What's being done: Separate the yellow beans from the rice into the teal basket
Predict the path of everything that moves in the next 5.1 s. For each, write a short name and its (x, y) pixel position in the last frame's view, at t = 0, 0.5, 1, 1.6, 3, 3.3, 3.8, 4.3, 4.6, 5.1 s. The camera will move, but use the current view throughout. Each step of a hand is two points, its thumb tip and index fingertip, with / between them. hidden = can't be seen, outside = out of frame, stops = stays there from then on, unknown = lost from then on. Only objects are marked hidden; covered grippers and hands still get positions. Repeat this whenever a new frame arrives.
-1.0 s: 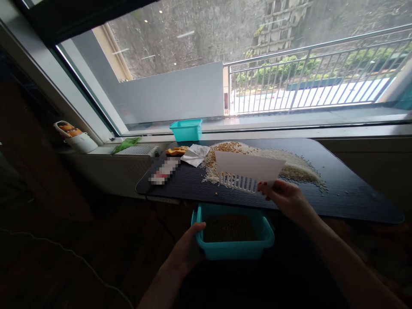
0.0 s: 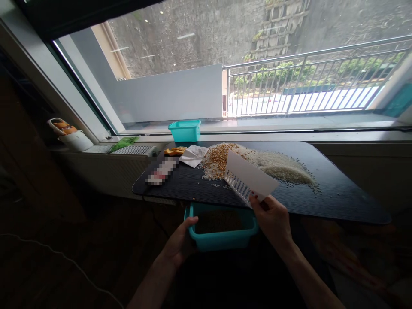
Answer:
white slotted plastic scraper: (249, 179) (278, 170) (227, 172) (280, 175) (260, 198) (228, 185) (289, 172) (262, 167) (256, 168) (252, 172)
teal plastic basket: (222, 227) (220, 228) (210, 226) (227, 234) (246, 240) (228, 235) (235, 237) (238, 236) (237, 235) (235, 234)
left hand: (198, 217)/(204, 217) (197, 216)/(203, 218) (186, 217)/(193, 218) (201, 223)/(207, 224) (219, 222)/(226, 224) (206, 224)/(212, 224) (209, 222)/(214, 224) stops
right hand: (251, 196)/(250, 198) (279, 186)/(280, 190) (236, 189)/(235, 189) (288, 193)/(289, 197) (272, 217)/(267, 214) (240, 202)/(236, 201) (293, 187)/(294, 193) (270, 182)/(269, 183) (265, 183)/(264, 184) (263, 186)/(261, 186)

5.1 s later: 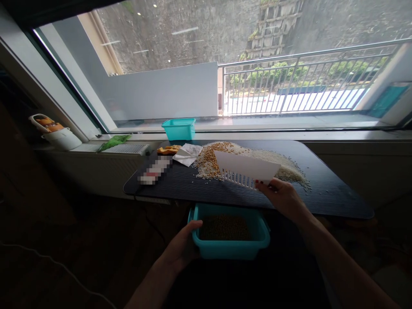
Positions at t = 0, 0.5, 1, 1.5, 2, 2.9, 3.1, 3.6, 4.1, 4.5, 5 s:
white slotted plastic scraper: (245, 170) (229, 176) (225, 184) (240, 164) (233, 168) (232, 169) (233, 167) (237, 168) (235, 168) stops
teal plastic basket: (229, 232) (220, 230) (211, 227) (218, 229) (221, 230) (221, 229) (220, 229) stops
left hand: (202, 220)/(208, 220) (194, 219)/(201, 219) (186, 218)/(193, 219) (191, 219)/(198, 219) stops
right hand: (256, 184)/(254, 184) (243, 188)/(241, 188) (240, 192)/(237, 193) (250, 177)/(250, 180) (244, 179)/(245, 183) stops

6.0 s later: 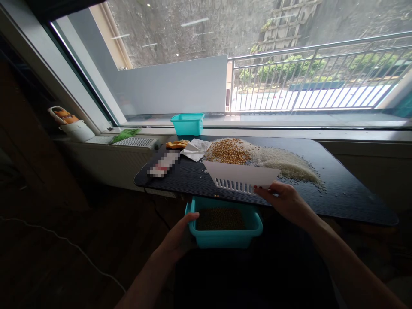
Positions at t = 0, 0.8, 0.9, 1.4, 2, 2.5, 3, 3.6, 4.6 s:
white slotted plastic scraper: (241, 177) (270, 161) (270, 160) (262, 165) (259, 167) (257, 169) (254, 176) (243, 178) (226, 171)
teal plastic basket: (224, 223) (227, 223) (230, 225) (234, 227) (235, 226) (235, 227) (235, 226) (223, 222) (218, 219)
left hand: (199, 212)/(206, 214) (201, 212)/(208, 214) (204, 213)/(210, 214) (207, 213)/(213, 214) (208, 214)/(214, 214) (209, 214)/(216, 215) (208, 214)/(215, 215) (198, 211)/(205, 213) (194, 211)/(201, 211)
right hand: (256, 188)/(254, 190) (276, 178)/(275, 178) (278, 173)/(276, 175) (275, 177)/(273, 178) (271, 179)/(271, 183) (272, 181)/(273, 186) (268, 186)/(267, 189) (258, 187)/(255, 189) (242, 178)/(240, 179)

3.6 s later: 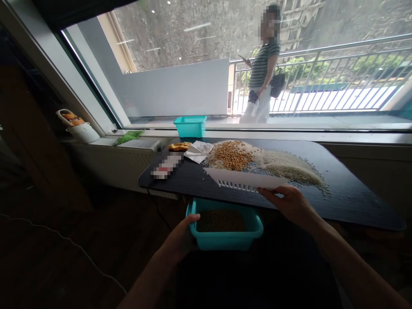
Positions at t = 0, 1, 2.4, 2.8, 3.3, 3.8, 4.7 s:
white slotted plastic scraper: (245, 181) (228, 174) (233, 189) (252, 184) (279, 170) (266, 164) (255, 169)
teal plastic basket: (225, 225) (221, 222) (217, 225) (220, 227) (224, 229) (233, 231) hidden
left hand: (200, 214)/(207, 216) (196, 213)/(203, 214) (195, 214)/(201, 215) (198, 215)/(202, 215) (204, 215)/(207, 216) (209, 215)/(213, 217) unknown
right hand: (260, 190)/(258, 192) (245, 180)/(242, 182) (254, 203)/(244, 194) (275, 198)/(264, 190) (298, 187)/(291, 183) (276, 176)/(271, 176) (266, 182)/(261, 178)

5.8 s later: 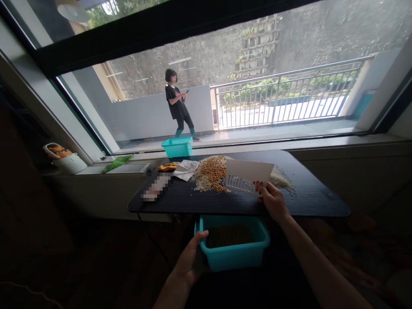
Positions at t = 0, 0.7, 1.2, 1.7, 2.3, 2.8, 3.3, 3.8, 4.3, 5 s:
white slotted plastic scraper: (248, 176) (246, 174) (247, 175) (246, 175) (242, 177) (241, 181) (225, 184) (245, 172) (241, 176) (240, 177)
teal plastic basket: (233, 243) (235, 238) (238, 239) (230, 237) (226, 233) stops
left hand: (207, 228)/(214, 231) (208, 227)/(217, 229) (211, 227)/(220, 228) (205, 227)/(213, 228) (202, 224)/(209, 222) stops
right hand: (257, 182)/(254, 185) (256, 181)/(253, 184) (257, 180)/(252, 181) (256, 181)/(252, 184) (253, 183)/(251, 186) (255, 185)/(252, 189) (240, 189)/(240, 197) (254, 178)/(252, 183) (251, 181)/(247, 183) (251, 182)/(247, 184)

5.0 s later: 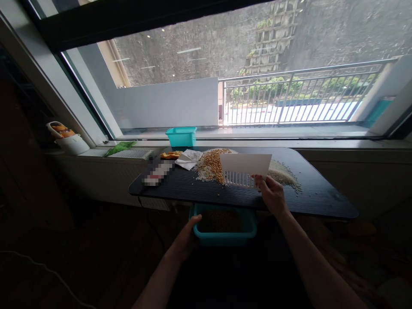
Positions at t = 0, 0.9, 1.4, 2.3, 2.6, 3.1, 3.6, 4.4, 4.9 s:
white slotted plastic scraper: (245, 170) (223, 179) (214, 174) (243, 168) (242, 168) (242, 171) (233, 182) (241, 172) (236, 174)
teal plastic basket: (223, 225) (223, 224) (215, 223) (219, 225) stops
left hand: (201, 214)/(208, 215) (200, 215)/(206, 214) (192, 214)/(199, 215) (196, 214)/(203, 214) stops
right hand: (257, 175)/(252, 178) (238, 187)/(238, 195) (228, 181)/(228, 188) (252, 177)/(249, 180) (252, 178)/(250, 181) (253, 179)/(252, 186) (248, 190)/(249, 198) (253, 181)/(252, 187) (249, 182)/(249, 191)

